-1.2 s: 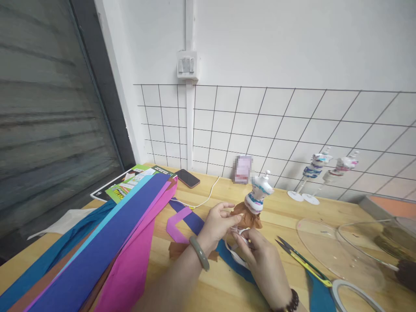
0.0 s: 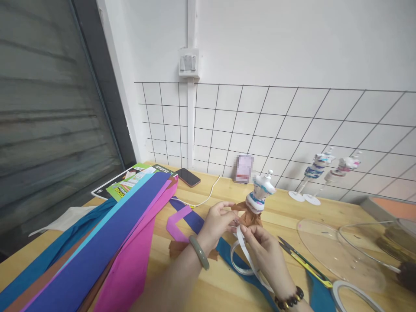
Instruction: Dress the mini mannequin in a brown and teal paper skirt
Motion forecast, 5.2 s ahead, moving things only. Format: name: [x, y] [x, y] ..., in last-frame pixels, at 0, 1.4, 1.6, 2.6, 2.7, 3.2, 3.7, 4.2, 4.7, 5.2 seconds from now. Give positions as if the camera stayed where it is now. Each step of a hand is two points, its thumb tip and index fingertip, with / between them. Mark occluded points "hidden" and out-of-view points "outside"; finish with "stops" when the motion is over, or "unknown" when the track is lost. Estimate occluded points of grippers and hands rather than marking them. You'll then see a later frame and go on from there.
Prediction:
small roll of white double-sided tape: [244, 258] [254, 269] [254, 275] [258, 272] [258, 272] [257, 269] stops
left hand: [240, 212]/[235, 205] [244, 220]/[237, 204] [244, 220]/[239, 203] [243, 217]/[234, 197] [243, 217]/[234, 197] [242, 216]/[234, 196] [241, 214]/[231, 193] [236, 209]/[222, 190] [236, 219]/[221, 200] [248, 231]/[246, 231]
right hand: [242, 228]/[244, 240] [248, 233]/[243, 235] [249, 235]/[245, 230] [251, 235]/[246, 239] [251, 235]/[247, 239] stops

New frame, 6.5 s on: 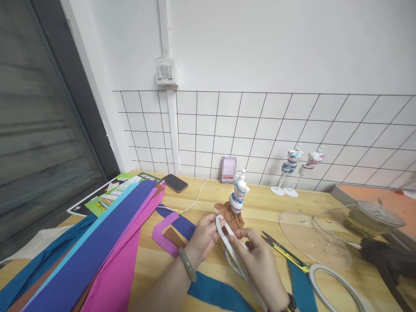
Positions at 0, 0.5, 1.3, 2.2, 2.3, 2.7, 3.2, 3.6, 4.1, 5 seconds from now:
small roll of white double-sided tape: [239, 262] [239, 260] [241, 266] [242, 267] [241, 268] [241, 269] [241, 269] [241, 269] [244, 255] [246, 257]
left hand: [225, 220]/[223, 224] [225, 219]/[223, 222] [225, 217]/[223, 222] [227, 217]/[225, 222] [227, 216]/[225, 223] [225, 217]/[224, 225] [225, 218]/[226, 222] [233, 229]/[232, 232] [228, 223]/[226, 227] [229, 222]/[227, 226]
right hand: [231, 235]/[231, 238] [233, 235]/[231, 234] [233, 234]/[231, 236] [234, 232]/[237, 236] [233, 231]/[237, 237] [233, 234]/[233, 236] [234, 233]/[234, 237] [234, 233]/[234, 237] [234, 236]/[234, 230] [237, 236]/[236, 238]

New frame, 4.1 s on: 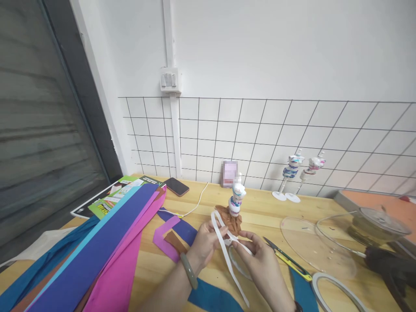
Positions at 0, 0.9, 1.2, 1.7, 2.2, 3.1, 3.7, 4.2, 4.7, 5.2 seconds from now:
small roll of white double-sided tape: [245, 260] [247, 262] [242, 256] [241, 265] [239, 263] [246, 261] [241, 255] [242, 255] [239, 252] [245, 258]
left hand: [229, 228]/[227, 232] [230, 226]/[228, 231] [230, 225]/[227, 229] [228, 224]/[226, 227] [224, 221]/[222, 224] [225, 221]/[223, 224] stops
right hand: [234, 240]/[235, 235] [237, 241]/[236, 243] [247, 224]/[249, 213] [236, 204]/[236, 203] [237, 206]/[240, 200] [239, 237]/[236, 241] [237, 227]/[235, 231] [237, 228]/[235, 230] [238, 229]/[238, 233] [237, 238]/[236, 237]

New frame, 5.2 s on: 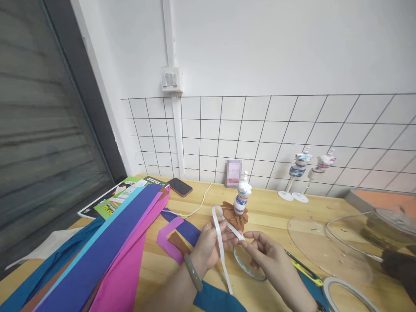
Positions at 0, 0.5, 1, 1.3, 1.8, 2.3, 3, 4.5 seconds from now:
small roll of white double-sided tape: [250, 261] [250, 255] [248, 249] stops
left hand: [227, 221]/[226, 222] [232, 223]/[231, 223] [232, 223]/[230, 223] [231, 221]/[229, 225] [232, 223]/[227, 224] [232, 224]/[231, 218] [231, 224]/[231, 221] [238, 236]/[239, 233]

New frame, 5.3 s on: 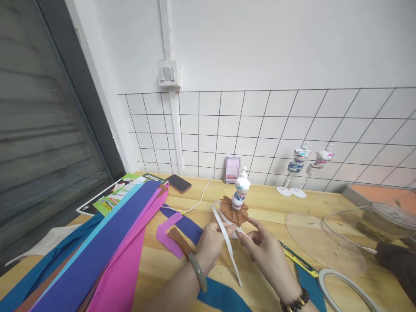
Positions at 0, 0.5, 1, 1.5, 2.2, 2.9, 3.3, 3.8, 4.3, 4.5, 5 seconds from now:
small roll of white double-sided tape: [247, 242] [251, 257] [259, 264] [251, 252] [239, 250] [245, 253] [236, 260] [237, 250] [243, 254] [245, 252] [248, 257]
left hand: [234, 225]/[240, 227] [233, 222]/[236, 227] [232, 222]/[233, 227] [232, 222]/[230, 229] [223, 219]/[223, 220] [225, 217]/[226, 217] stops
right hand: [240, 231]/[244, 218] [247, 234]/[252, 224] [253, 232]/[256, 219] [235, 185]/[239, 168] [235, 191]/[257, 167] [240, 240]/[234, 234] [238, 239]/[235, 245] [238, 247]/[240, 256] [240, 241]/[243, 250] [241, 238]/[245, 248] [242, 234]/[249, 247]

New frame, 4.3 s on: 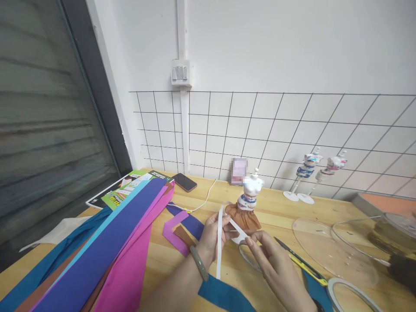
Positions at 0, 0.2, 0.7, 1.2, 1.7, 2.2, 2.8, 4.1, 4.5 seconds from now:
small roll of white double-sided tape: [252, 256] [254, 255] [256, 259] [252, 254] [252, 251] [252, 250] [253, 247] [253, 256] [252, 257]
left hand: [232, 217]/[229, 217] [231, 216]/[230, 217] [231, 216]/[231, 218] [230, 216]/[230, 220] [230, 217]/[230, 220] [228, 216]/[234, 221] [241, 229]/[244, 232] [239, 224]/[239, 227] [236, 221]/[238, 226]
right hand: [250, 243]/[252, 252] [251, 240]/[253, 250] [251, 236]/[257, 250] [245, 229]/[254, 244] [246, 230]/[252, 243] [246, 231]/[251, 244] [244, 235]/[250, 245] [251, 232]/[251, 240] [252, 230]/[252, 238]

